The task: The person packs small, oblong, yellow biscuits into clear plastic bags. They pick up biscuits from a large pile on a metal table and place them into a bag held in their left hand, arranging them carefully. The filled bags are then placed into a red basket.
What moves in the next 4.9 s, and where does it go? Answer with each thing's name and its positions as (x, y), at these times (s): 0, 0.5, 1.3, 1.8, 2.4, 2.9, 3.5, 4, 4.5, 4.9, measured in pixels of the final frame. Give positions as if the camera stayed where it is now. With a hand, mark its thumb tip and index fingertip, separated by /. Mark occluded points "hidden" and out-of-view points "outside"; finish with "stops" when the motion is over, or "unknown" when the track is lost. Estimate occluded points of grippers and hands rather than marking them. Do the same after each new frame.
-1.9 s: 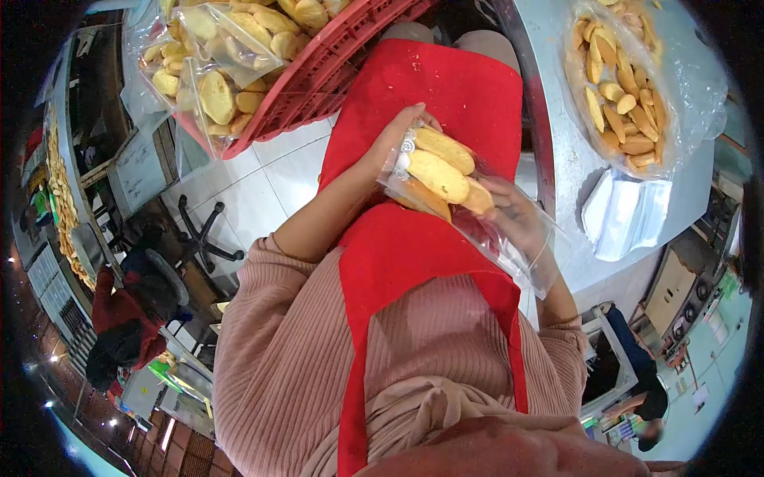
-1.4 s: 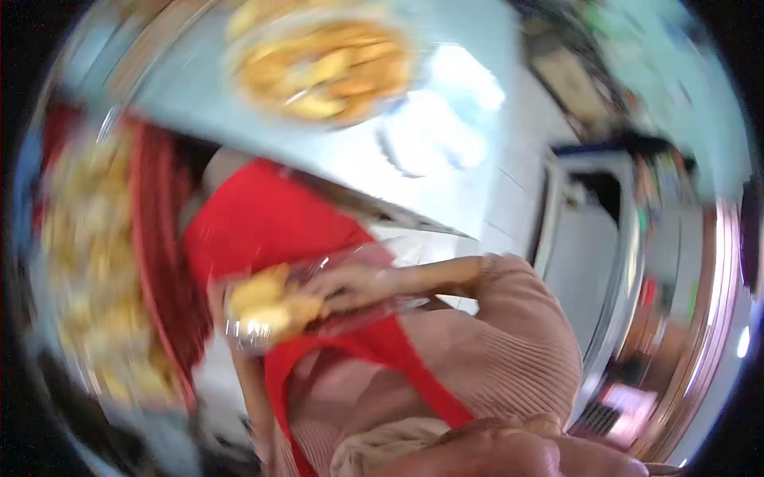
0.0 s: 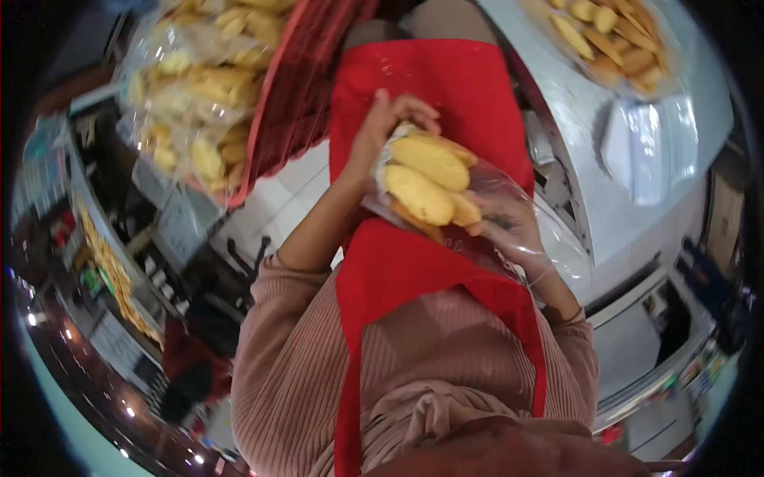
clear plastic bag of biscuits: (460, 200) (463, 198) (472, 186) (516, 69) (578, 272) (560, 258) (439, 64) (402, 62) (417, 67) (399, 68)
golden-brown oblong biscuit: hidden hidden hidden hidden hidden hidden hidden hidden (470, 51) (408, 54)
left hand: (380, 88)/(428, 120) (400, 95)/(445, 125) (396, 82)/(434, 93) outside (572, 277)/(646, 224) (557, 292)/(622, 263) (335, 57)/(366, 9) (305, 45)/(360, 15) (319, 25)/outside (297, 35)/(347, 0)
right hand: (469, 227)/(467, 198) (472, 226)/(473, 198) (473, 210)/(468, 167) (476, 119)/(520, 32) (603, 269)/(628, 236) (573, 263)/(599, 242) (564, 213)/(616, 198) (576, 49)/(589, 35) (500, 129)/(478, 85) outside

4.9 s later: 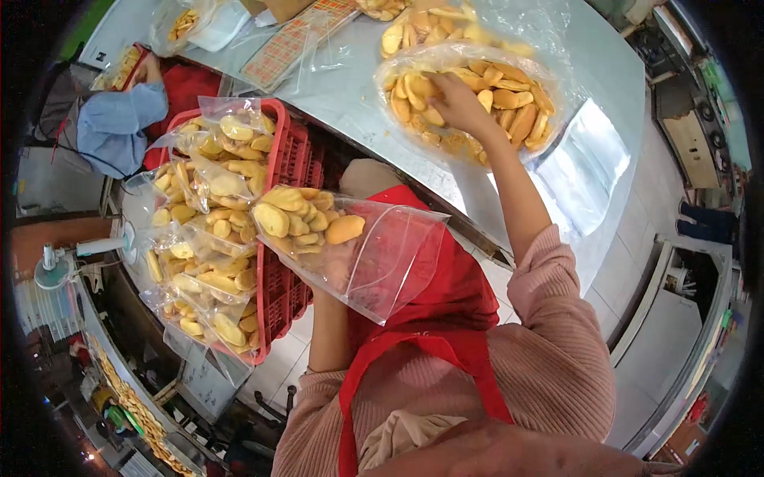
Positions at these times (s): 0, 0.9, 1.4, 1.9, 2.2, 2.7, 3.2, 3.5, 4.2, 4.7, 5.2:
clear plastic bag of biscuits: (343, 242) (375, 242) (378, 227) (352, 246) (346, 248) (366, 237) (374, 242) (375, 243) (379, 247) stops
golden-brown oblong biscuit: (345, 229) (387, 218) (374, 222) (361, 225) (354, 227) (378, 216) (397, 211) (388, 220) (409, 217) (405, 213) (382, 211)
golden-brown oblong biscuit: (424, 86) (381, 250) (375, 237) (342, 236) (338, 240) (358, 231) (367, 235) (372, 238) hidden hidden hidden
oblong yellow biscuit: hidden (417, 90) (417, 90) (417, 90) (405, 92) (366, 258) (383, 261) (394, 262) (378, 259) stops
left hand: (266, 237)/(291, 198) (296, 234)/(332, 192) (319, 216)/(343, 181) (292, 219)/(320, 189) (288, 229)/(317, 198) (303, 223)/(329, 193) (312, 228)/(339, 196) (306, 225)/(329, 196) (314, 228)/(331, 195) (307, 230)/(333, 194) (306, 231)/(329, 193)
right hand: (432, 93)/(428, 72) (398, 277)/(383, 249) (393, 256)/(388, 221) (443, 125)/(452, 128) (418, 101)/(432, 91) (399, 277)/(387, 251) (385, 271)/(379, 243) (411, 275)/(400, 249) (395, 274)/(386, 249) (395, 272)/(384, 243) (409, 259)/(402, 223)

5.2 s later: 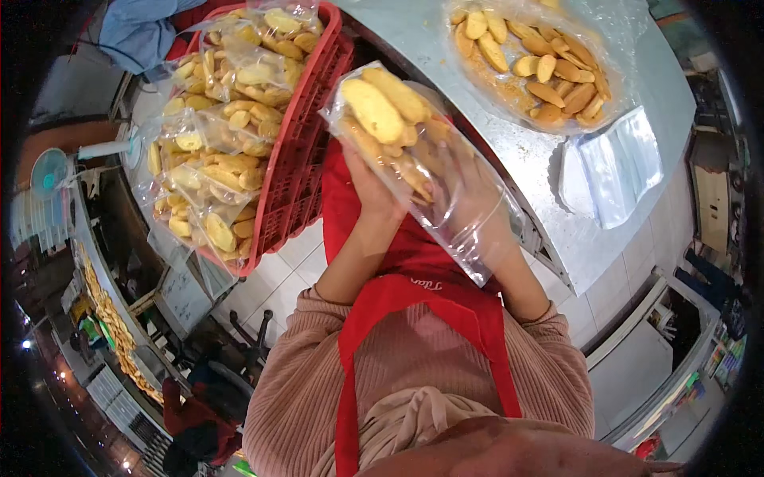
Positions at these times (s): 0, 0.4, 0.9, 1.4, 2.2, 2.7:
clear plastic bag of biscuits: (415, 165) (386, 160) (380, 159) (387, 157) (392, 155) (384, 165)
golden-brown oblong biscuit: (423, 132) (403, 125) (396, 122) (403, 117) (415, 116) (400, 126)
oblong yellow biscuit: (412, 179) (383, 164) (376, 162) (384, 158) (391, 155) (382, 160)
oblong yellow biscuit: hidden (550, 110) (542, 94) (516, 77) stops
golden-brown oblong biscuit: hidden (580, 95) (580, 95) (577, 93) (402, 176) (367, 172)
left hand: (337, 131)/(371, 100) (305, 128)/(344, 97) (296, 133)/(331, 103) (305, 118)/(358, 101) (320, 128)/(348, 111) (328, 137)/(358, 123)
right hand: (440, 189)/(444, 148) (552, 130)/(555, 134) (553, 100)/(542, 87) (550, 93)/(574, 84) (442, 200)/(428, 176) (492, 243)/(473, 229)

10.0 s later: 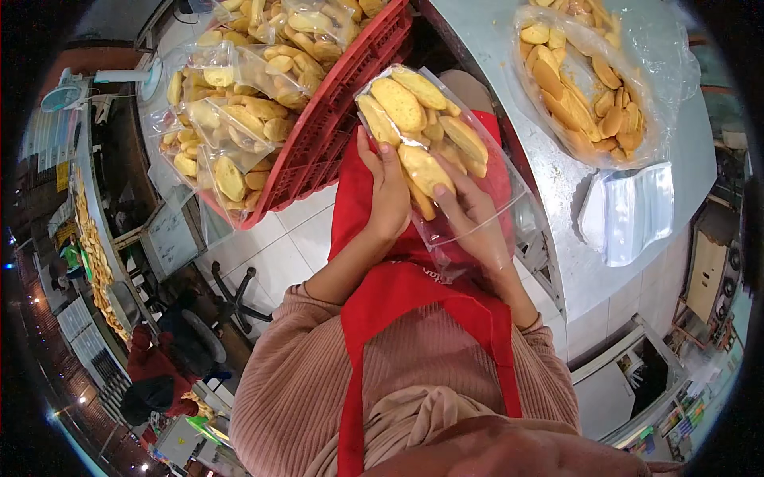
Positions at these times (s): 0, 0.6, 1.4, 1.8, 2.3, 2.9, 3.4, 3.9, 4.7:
clear plastic bag of biscuits: (432, 161) (420, 160) (401, 144) (412, 138) (422, 149) (406, 151) (398, 150) stops
oblong yellow biscuit: (463, 138) (436, 138) (419, 124) (434, 113) (446, 130) hidden hidden hidden hidden
oblong yellow biscuit: hidden hidden (560, 46) (477, 181) (408, 148) hidden hidden hidden hidden
left hand: (377, 142)/(368, 124) (394, 159)/(363, 124) (382, 151)/(350, 120) (397, 152)/(350, 125) (399, 154)/(352, 131) (391, 143)/(366, 121) (383, 144)/(367, 122) (379, 147)/(359, 125) (381, 145)/(360, 124)
right hand: (439, 189)/(434, 158) (406, 205)/(402, 166) (563, 50)/(561, 49) (494, 193)/(484, 165) (437, 167)/(420, 141) (398, 175)/(391, 146) (612, 92)/(611, 87) (604, 33)/(610, 19) (561, 50)/(569, 45)

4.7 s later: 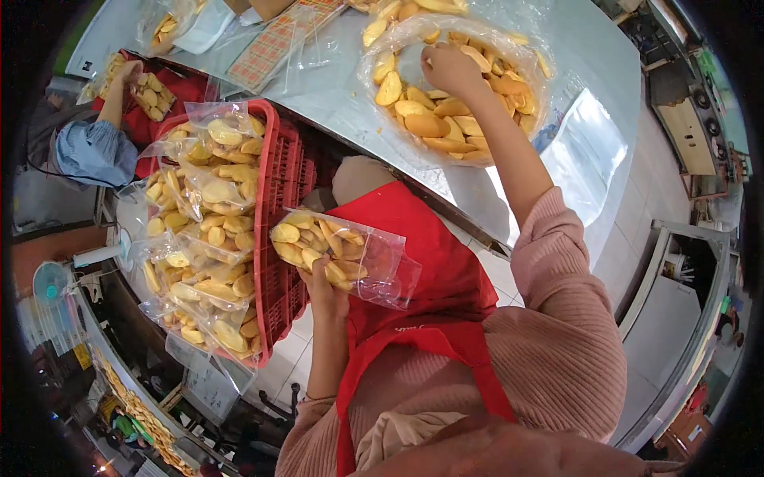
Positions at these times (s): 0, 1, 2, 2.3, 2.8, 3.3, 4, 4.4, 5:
clear plastic bag of biscuits: (340, 254) (341, 254) (340, 248) (342, 254) (354, 259) (352, 256) (355, 262) (354, 269) (360, 267)
oblong yellow biscuit: hidden (482, 67) (401, 261) (365, 258) (336, 260) (354, 252) (363, 271) (337, 275) hidden
left hand: (326, 258)/(304, 244) (325, 257)/(305, 244) (334, 264)/(309, 261) (334, 272)/(296, 272) (343, 274)/(310, 270) (335, 256)/(317, 255) (337, 271)/(307, 267) (331, 262)/(309, 256) (345, 267)/(309, 258)
right hand: (426, 71)/(431, 59) (486, 80)/(488, 61) (415, 255)/(404, 243) (392, 265)/(381, 243) (362, 268)/(351, 257) (366, 287)/(360, 268) (370, 277)/(368, 262) (359, 283)/(346, 266) (361, 280)/(365, 268)

